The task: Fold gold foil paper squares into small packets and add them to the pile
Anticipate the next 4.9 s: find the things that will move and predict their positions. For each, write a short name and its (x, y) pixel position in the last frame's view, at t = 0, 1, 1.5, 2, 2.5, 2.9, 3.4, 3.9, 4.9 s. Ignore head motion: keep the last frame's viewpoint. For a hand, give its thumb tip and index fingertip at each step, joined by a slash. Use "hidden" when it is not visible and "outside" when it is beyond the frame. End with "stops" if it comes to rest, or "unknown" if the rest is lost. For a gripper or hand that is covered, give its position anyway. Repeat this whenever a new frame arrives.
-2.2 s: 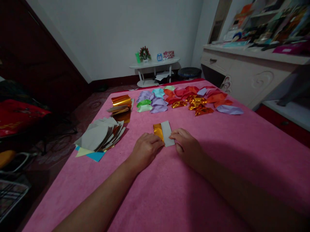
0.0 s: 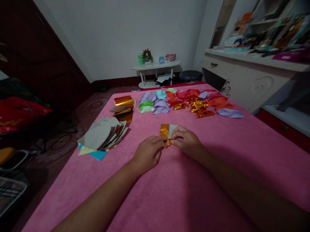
gold foil paper square with grey back: (168, 135) (168, 135) (168, 134) (168, 134) (168, 134) (168, 134) (169, 134) (178, 134) (172, 147)
left hand: (159, 150)/(168, 148) (161, 150)/(170, 149) (162, 150)/(171, 147) (164, 150)/(172, 145) (166, 151)/(171, 147) (168, 151)/(171, 148) (170, 145)/(167, 145) (166, 137)/(163, 140) (169, 139)/(164, 143)
right hand: (172, 141)/(173, 143) (173, 140)/(173, 142) (173, 139)/(174, 142) (173, 140)/(174, 143) (174, 139)/(174, 141) (173, 126)/(172, 123) (168, 127)/(169, 128) (181, 128)/(184, 131) (167, 134)/(169, 138)

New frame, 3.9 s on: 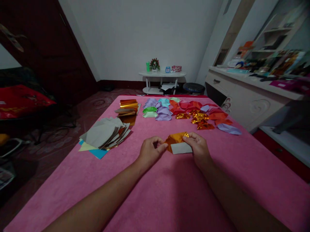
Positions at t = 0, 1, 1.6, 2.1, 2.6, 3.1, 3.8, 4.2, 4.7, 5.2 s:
gold foil paper square with grey back: (179, 143) (173, 155) (171, 165) (171, 162) (171, 163) (169, 165) (169, 162) (173, 159) (171, 139) (168, 149)
left hand: (167, 144)/(164, 147) (171, 146)/(165, 150) (174, 151)/(164, 153) (166, 141)/(165, 149) (167, 143)/(167, 147) (167, 144)/(166, 148) (165, 143)/(163, 146) (165, 145)/(161, 147) (161, 137)/(158, 141) (161, 147)/(160, 151)
right hand: (182, 138)/(185, 141) (169, 141)/(170, 146) (167, 144)/(171, 150) (168, 143)/(171, 146) (167, 143)/(171, 147) (165, 144)/(170, 148) (163, 149)/(166, 150) (170, 143)/(173, 146) (171, 141)/(172, 132) (173, 143)/(168, 138)

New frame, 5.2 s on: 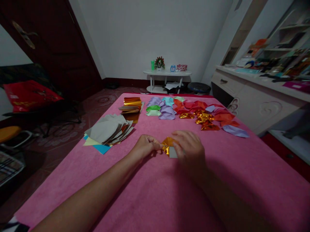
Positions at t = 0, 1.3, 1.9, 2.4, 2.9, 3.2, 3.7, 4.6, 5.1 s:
gold foil paper square with grey back: (170, 148) (160, 149) stops
left hand: (164, 146)/(162, 150) (156, 137)/(158, 137) (160, 142)/(161, 144) (159, 164)/(160, 162) (159, 165)/(163, 162) (162, 167)/(163, 166) (148, 162)/(160, 162) (151, 155)/(158, 155) (158, 154)/(159, 155)
right hand: (175, 142)/(171, 137) (170, 149)/(163, 150) (167, 157)/(163, 160) (165, 153)/(161, 154) (164, 153)/(162, 149) (164, 152)/(163, 151) (164, 161)/(159, 161) stops

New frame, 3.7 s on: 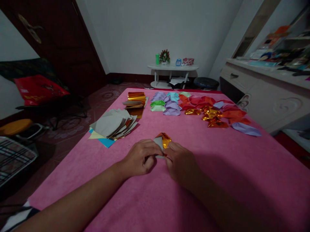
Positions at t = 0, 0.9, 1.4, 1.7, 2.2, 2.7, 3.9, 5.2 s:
gold foil paper square with grey back: (163, 144) (162, 145) (164, 144) (163, 144) (163, 143) (164, 144) (175, 149) (171, 145)
left hand: (152, 158)/(165, 158) (156, 151)/(162, 151) (162, 150)/(164, 151) (162, 151)/(162, 149) (163, 149)/(166, 130) (164, 146)/(171, 138) (168, 154)/(169, 152) (165, 147)/(161, 148)
right hand: (168, 157)/(164, 157) (168, 155)/(164, 157) (168, 155)/(165, 158) (168, 156)/(165, 153) (164, 156)/(164, 157) (171, 151)/(169, 155) (188, 150)/(182, 150) (182, 145)/(184, 149)

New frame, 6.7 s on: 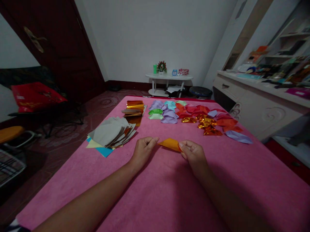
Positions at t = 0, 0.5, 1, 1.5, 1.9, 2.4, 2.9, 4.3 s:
gold foil paper square with grey back: (170, 144) (170, 145) (168, 145) (168, 149) (168, 150) (168, 152) (168, 153) (188, 124)
left hand: (159, 138)/(151, 148) (166, 148)/(168, 142) (162, 145)/(166, 142) (164, 148)/(161, 151) (164, 147)/(158, 155) (163, 147)/(158, 154) (164, 148)/(160, 156) (162, 146)/(164, 148)
right hand: (179, 143)/(180, 150) (179, 143)/(178, 148) (173, 147)/(175, 144) (176, 149)/(173, 149) (176, 146)/(178, 153) (176, 149)/(176, 154) (177, 150)/(177, 155) (198, 125)/(198, 124)

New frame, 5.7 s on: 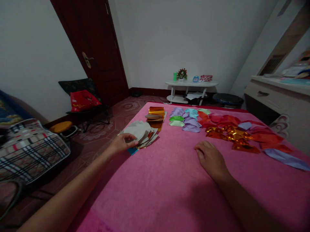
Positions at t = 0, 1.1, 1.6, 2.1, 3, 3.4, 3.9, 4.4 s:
gold foil paper square with grey back: (132, 132) (186, 162) (186, 158) (185, 161) (189, 160) (189, 161) (194, 158) (194, 153)
left hand: (138, 142)/(136, 140) (178, 177)/(183, 171) (179, 160)/(176, 161) (183, 157)/(180, 142) (184, 150)/(182, 159) (181, 147)/(180, 158) (193, 159)/(190, 159) (194, 158)/(190, 161)
right hand: (199, 149)/(195, 150) (201, 168)/(194, 169) (198, 161)/(200, 166) (192, 158)/(194, 150) (196, 154)/(191, 156) (199, 154)/(197, 164) (206, 152)/(203, 161) (197, 153)/(198, 164)

